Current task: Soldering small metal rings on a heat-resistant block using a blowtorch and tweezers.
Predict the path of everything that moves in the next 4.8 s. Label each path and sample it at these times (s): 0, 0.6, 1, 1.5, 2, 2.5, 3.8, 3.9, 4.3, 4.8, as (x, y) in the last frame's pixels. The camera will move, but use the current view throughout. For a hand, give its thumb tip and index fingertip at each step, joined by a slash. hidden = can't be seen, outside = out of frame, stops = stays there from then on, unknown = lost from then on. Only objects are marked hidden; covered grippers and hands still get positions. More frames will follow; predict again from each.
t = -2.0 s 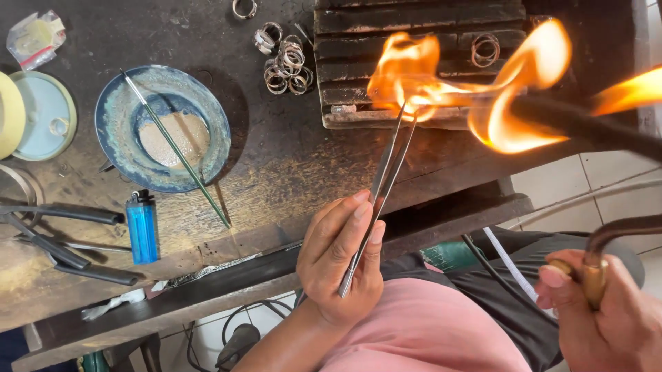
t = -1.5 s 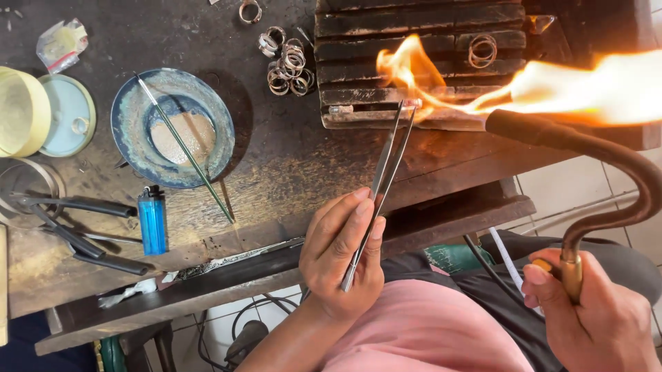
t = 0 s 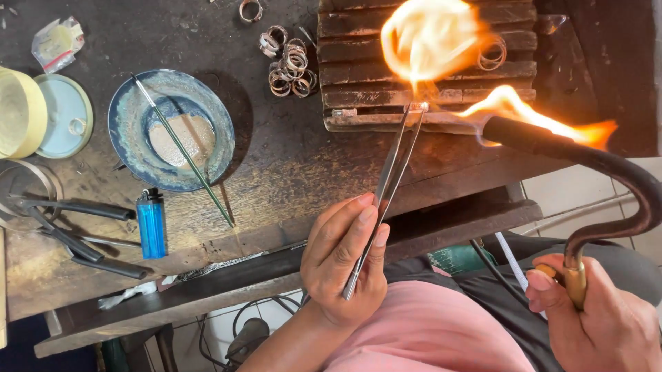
metal tweezers: (384, 200) (384, 200) (383, 201) (381, 202) (381, 203) (380, 201) (381, 201) (381, 201) (379, 202) (321, 223)
curved-neck blowtorch: (621, 168) (621, 168) (622, 168) (632, 166) (638, 164) (622, 170) (619, 171) (618, 171) (630, 168) (639, 165)
left hand: (382, 230)/(373, 214) (382, 230)/(372, 213) (380, 229)/(372, 215) (376, 233)/(367, 216) (378, 232)/(370, 216) (378, 230)/(368, 215) (379, 229)/(370, 215) (379, 229)/(370, 215) (377, 231)/(368, 215) (319, 251)/(305, 236)

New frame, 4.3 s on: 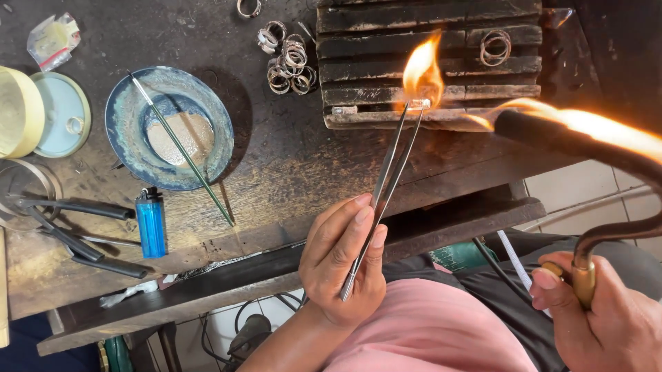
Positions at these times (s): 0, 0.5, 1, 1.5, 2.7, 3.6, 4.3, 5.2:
metal tweezers: (381, 202) (322, 222) (318, 224) (351, 203) (355, 200) stops
curved-neck blowtorch: (637, 165) (647, 163) (654, 288) outside (661, 185) outside (658, 189) (657, 187)
small silver ring: (419, 104) (411, 107) (411, 107) (410, 107) (408, 106) (405, 104) stops
left hand: (379, 231)/(369, 215) (320, 251)/(306, 236) (316, 249)/(305, 233) (349, 228)/(340, 212) (354, 224)/(345, 209) stops
right hand: (549, 271)/(546, 273) (551, 280)/(553, 275) (585, 285)/(576, 285) (554, 286)/(557, 281) (549, 286)/(546, 288) (563, 288)/(566, 283) (548, 289)/(548, 287) (550, 288)/(551, 286)

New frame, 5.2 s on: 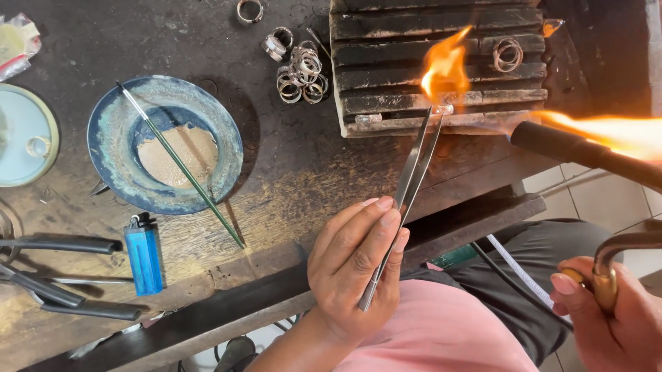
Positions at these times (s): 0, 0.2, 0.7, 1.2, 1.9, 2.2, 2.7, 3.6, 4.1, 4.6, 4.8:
metal tweezers: (402, 209) (403, 209) (403, 209) (394, 214) (400, 209) (400, 209) (401, 208) (392, 212) (388, 213) (391, 211) (395, 210)
curved-neck blowtorch: (649, 176) (648, 176) (650, 171) (651, 131) (647, 173) (644, 176) (644, 176) (648, 289) (649, 274) (613, 162) (640, 258)
left hand: (401, 234)/(397, 219) (401, 234)/(397, 219) (400, 236)/(395, 219) (393, 240)/(385, 224) (398, 235)/(394, 218) (399, 234)/(395, 219) (398, 234)/(394, 218) (391, 239)/(383, 222) (387, 239)/(379, 223) (388, 237)/(380, 220) (391, 236)/(385, 219)
right hand: (563, 277)/(561, 275) (563, 277)/(561, 275) (568, 276)/(566, 273) (577, 272)/(571, 270) (560, 273)/(556, 274) (558, 276)/(555, 273) (558, 275)/(558, 271) (595, 271)/(585, 269) (589, 262)/(579, 266) (544, 263)/(542, 263) (585, 251)/(575, 252)

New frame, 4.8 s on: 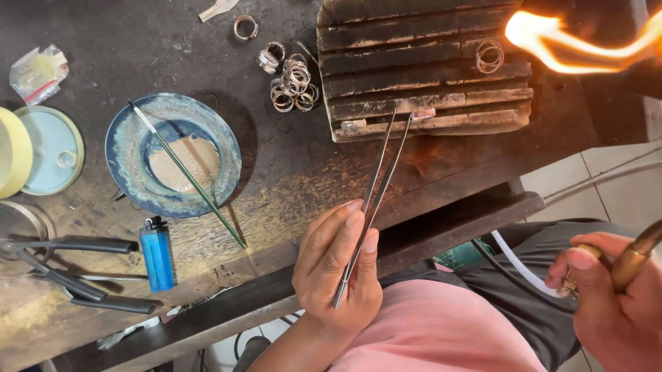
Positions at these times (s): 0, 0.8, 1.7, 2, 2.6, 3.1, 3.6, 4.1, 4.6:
metal tweezers: (371, 210) (377, 208) (373, 209) (389, 209) (469, 144) (367, 258) (375, 254) (366, 238) (382, 237)
curved-neck blowtorch: (636, 256) (626, 249) (642, 88) outside outside outside (646, 46) (659, 18) outside
small silver ring: (424, 114) (424, 114) (422, 114) (427, 112) (490, 66) stops
left hand: (369, 235)/(360, 219) (379, 227)/(372, 213) (374, 233)/(364, 216) (389, 226)/(387, 211) (467, 157)/(468, 138) (368, 266)/(363, 254) (376, 265)/(371, 251) (359, 263)/(355, 242) (376, 261)/(377, 250)
right hand: (579, 249)/(571, 250) (573, 249)/(568, 246) (559, 242)/(550, 254) (574, 247)/(566, 255) (619, 247)/(609, 253) (584, 244)/(577, 250) (561, 202)/(556, 212) (566, 198)/(558, 208) (602, 237)/(595, 248)

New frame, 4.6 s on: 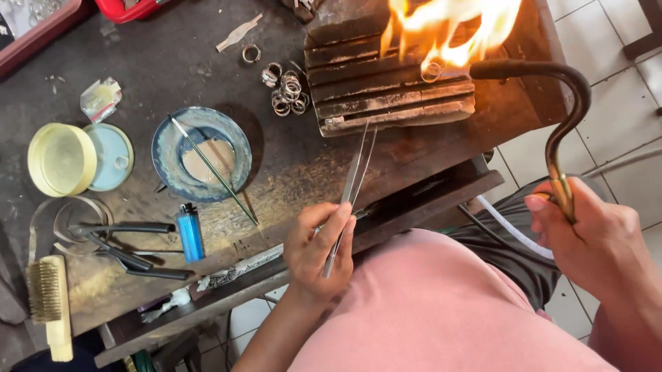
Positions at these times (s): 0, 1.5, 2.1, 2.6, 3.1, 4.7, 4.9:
metal tweezers: (350, 200) (320, 194) (350, 185) (350, 193) (287, 211) (261, 182) (261, 182)
curved-neck blowtorch: (571, 76) (510, 85) (527, 88) (513, 98) (513, 95) (511, 118) (508, 126)
small silver ring: (334, 121) (353, 112) (371, 109) (371, 114) stops
left hand: (348, 220)/(345, 208) (329, 205)/(328, 195) (352, 195)/(353, 187) (355, 203)/(352, 195) (297, 221)/(294, 213) (291, 371)/outside (301, 241)/(306, 229)
right hand: (538, 200)/(537, 210) (489, 201)/(493, 206) (499, 203)/(503, 211) (495, 208)/(501, 216) (496, 206)/(498, 211) (480, 228)/(482, 233) (483, 233)/(486, 234)

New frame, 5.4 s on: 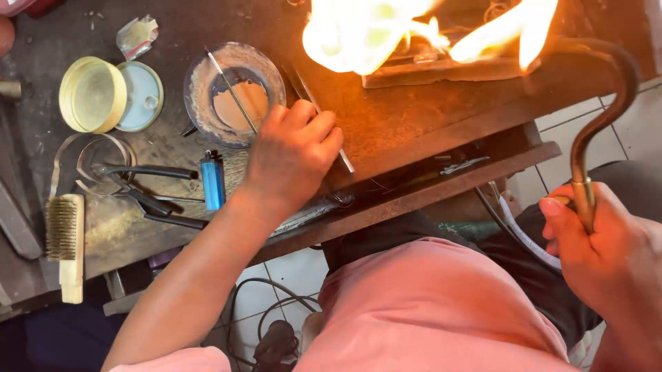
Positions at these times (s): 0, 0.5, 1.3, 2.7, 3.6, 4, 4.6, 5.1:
metal tweezers: (322, 122) (302, 166) (352, 119) (360, 113) (340, 113) (328, 116) (327, 116) (342, 115)
curved-neck blowtorch: (619, 59) (589, 64) (607, 84) (610, 101) (650, 64) (659, 97) outside (639, 70)
left hand: (313, 132)/(318, 149) (313, 166)/(311, 154) (356, 128)/(353, 105) (363, 125)/(359, 107) (351, 124)/(344, 105) (342, 125)/(333, 106) (336, 125)/(331, 105) (345, 122)/(344, 103)
right hand: (554, 199)/(552, 209) (544, 206)/(545, 211) (569, 210)/(573, 214) (551, 218)/(555, 219) (595, 226)/(606, 223) (654, 232)/outside (604, 225)/(620, 221) (561, 208)/(562, 218)

